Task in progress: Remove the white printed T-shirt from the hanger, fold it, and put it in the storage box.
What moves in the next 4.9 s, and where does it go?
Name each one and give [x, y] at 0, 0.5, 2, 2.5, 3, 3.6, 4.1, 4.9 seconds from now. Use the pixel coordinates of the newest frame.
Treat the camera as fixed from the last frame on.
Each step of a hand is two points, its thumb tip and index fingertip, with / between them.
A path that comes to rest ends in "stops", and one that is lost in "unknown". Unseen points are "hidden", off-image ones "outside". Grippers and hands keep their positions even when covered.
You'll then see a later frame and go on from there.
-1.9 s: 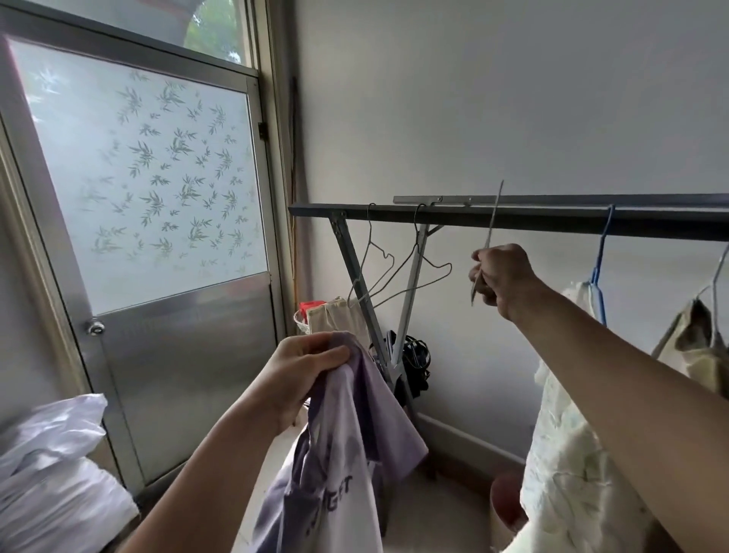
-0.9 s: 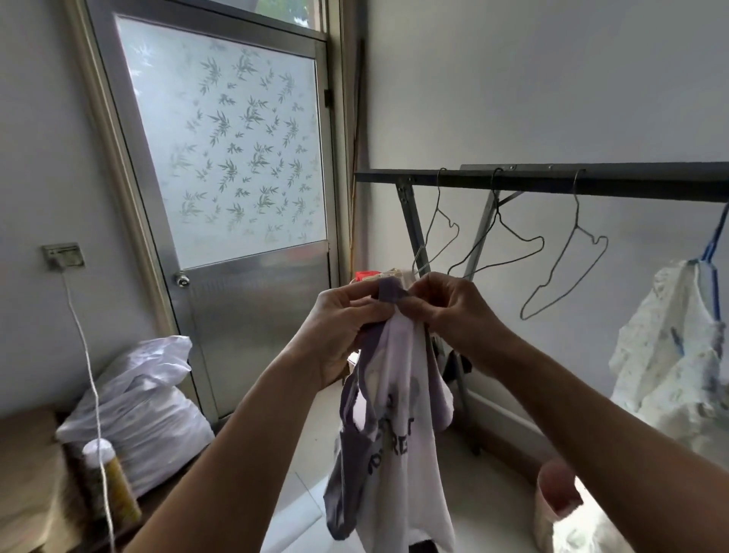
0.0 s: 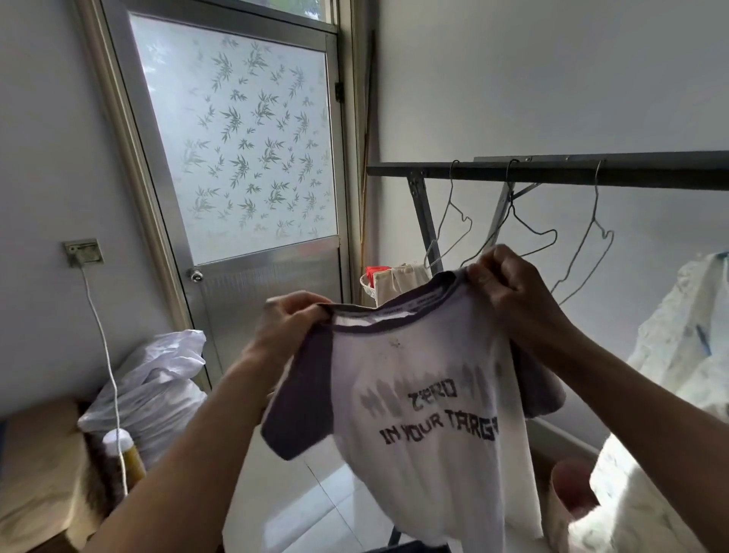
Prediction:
white printed T-shirt with purple sleeves: [421, 405] [384, 389] [397, 421] [395, 440] [413, 457] [412, 419] [363, 394] [354, 384]
left hand: [326, 312]/[335, 307] [323, 289]/[327, 290] [325, 322]/[331, 326] [377, 323]/[375, 341] [381, 346]/[399, 339] [419, 308]/[405, 316] [403, 268]/[393, 290] [391, 263]/[395, 287]
right hand: [467, 262]/[473, 277] [456, 288]/[457, 307] [467, 306]/[465, 318] [412, 317]/[414, 339] [380, 331]/[388, 341] [421, 303]/[422, 313] [439, 346]/[447, 325] [416, 366]/[403, 306]

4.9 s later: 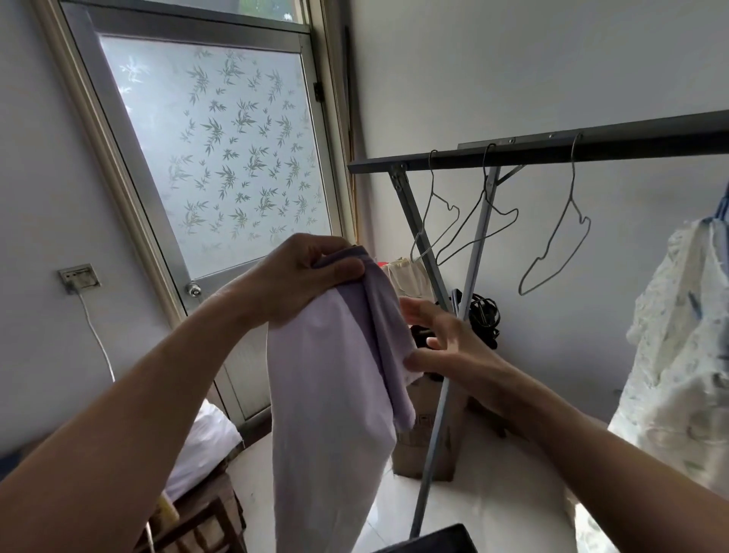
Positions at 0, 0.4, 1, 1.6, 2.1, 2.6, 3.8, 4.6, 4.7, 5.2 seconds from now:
white printed T-shirt with purple sleeves: [339, 388] [334, 380] [355, 400] [393, 383] [375, 419] [393, 420] [389, 344] [332, 386] [326, 402] [306, 439]
left hand: [366, 262]/[368, 288] [324, 255]/[291, 275] [363, 235]/[372, 256] [298, 277]/[368, 303] [360, 338]/[337, 288] [350, 345]/[338, 350] [370, 363]/[405, 389] [309, 370]/[314, 361] [303, 377]/[307, 370] [243, 387]/[290, 402]
right hand: [402, 364]/[386, 304] [425, 310]/[421, 330] [357, 324]/[360, 299] [385, 315]/[385, 304] [386, 359]/[395, 298] [408, 327]/[397, 333] [421, 314]/[407, 321] [385, 380]/[393, 368] [353, 363]/[376, 349] [309, 409]/[306, 404]

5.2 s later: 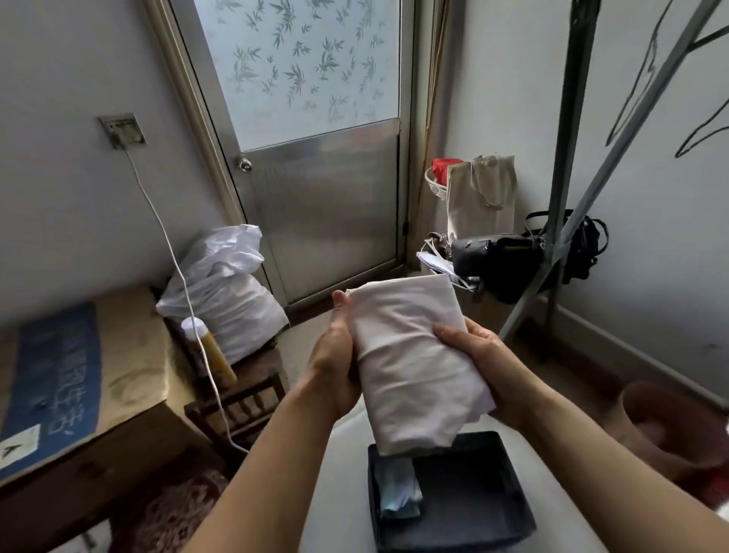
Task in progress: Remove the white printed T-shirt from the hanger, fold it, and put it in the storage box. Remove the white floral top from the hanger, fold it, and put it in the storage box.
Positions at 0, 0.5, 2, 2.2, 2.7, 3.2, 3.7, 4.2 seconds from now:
white printed T-shirt with purple sleeves: [416, 359] [413, 387] [394, 462] [394, 462] [394, 462] hidden hidden hidden
left hand: [342, 287]/[391, 312] [397, 376]/[373, 362] [391, 491]/[387, 483] [399, 479]/[399, 471] [436, 414]/[439, 408] [622, 340]/[637, 335] outside outside
right hand: [432, 329]/[422, 320] [425, 381]/[426, 366] [414, 481]/[421, 465] [415, 476]/[415, 463] [446, 417]/[442, 408] [642, 348]/[627, 337] unknown

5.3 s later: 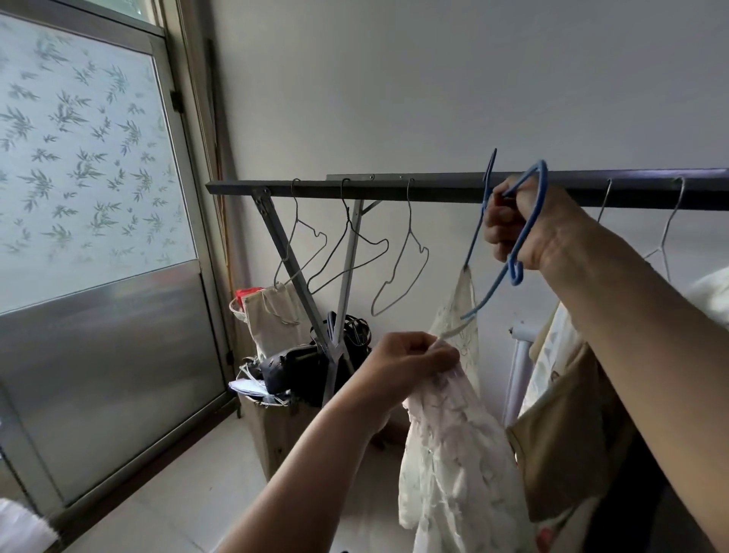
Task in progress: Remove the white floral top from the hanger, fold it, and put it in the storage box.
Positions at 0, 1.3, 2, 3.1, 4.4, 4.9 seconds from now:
white floral top: [458, 445] [347, 450] [301, 506] [246, 532] [254, 488] [213, 468]
blue hanger: [507, 239] [457, 288] stops
left hand: [459, 354]/[456, 365] [317, 343]/[317, 317] [149, 404]/[152, 414] [197, 356]/[200, 371] [262, 339]/[249, 345] [220, 302]/[209, 334]
right hand: [497, 196]/[507, 199] [323, 310]/[324, 327] [324, 359]/[328, 351] [243, 347]/[253, 361] [303, 441]/[293, 421] [271, 352]/[274, 353]

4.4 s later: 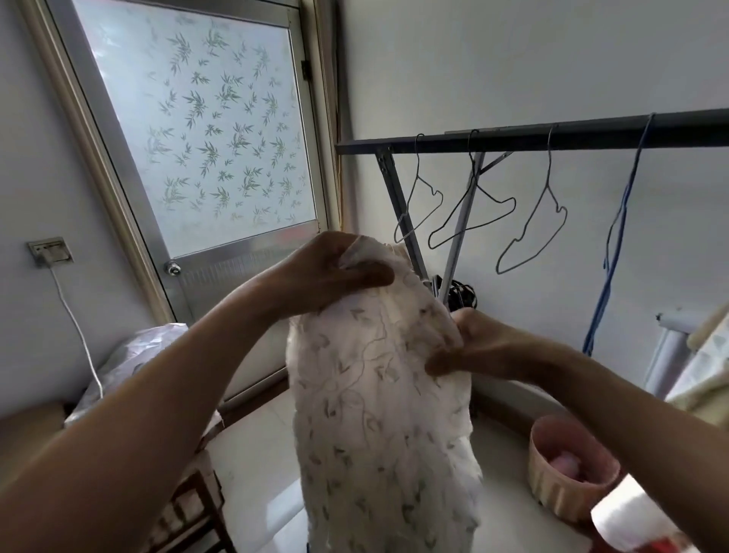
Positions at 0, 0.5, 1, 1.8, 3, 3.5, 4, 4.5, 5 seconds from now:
white floral top: [382, 399] [354, 373] [349, 388] [392, 402] [397, 423] [392, 415] [400, 421] [332, 434] [320, 429]
left hand: [399, 274]/[386, 280] [372, 235]/[359, 264] [365, 222]/[372, 238] [355, 332]/[342, 305] [361, 355]/[366, 350] [353, 333]/[339, 341] [367, 403]/[397, 419] [324, 418]/[321, 418] [303, 412]/[322, 421]
right hand: [424, 371]/[415, 354] [399, 292]/[403, 291] [338, 373]/[340, 330] [389, 297]/[393, 290] [450, 259]/[398, 303] [403, 365]/[400, 359] [405, 397]/[401, 400] [356, 427]/[376, 423] [321, 403]/[311, 432]

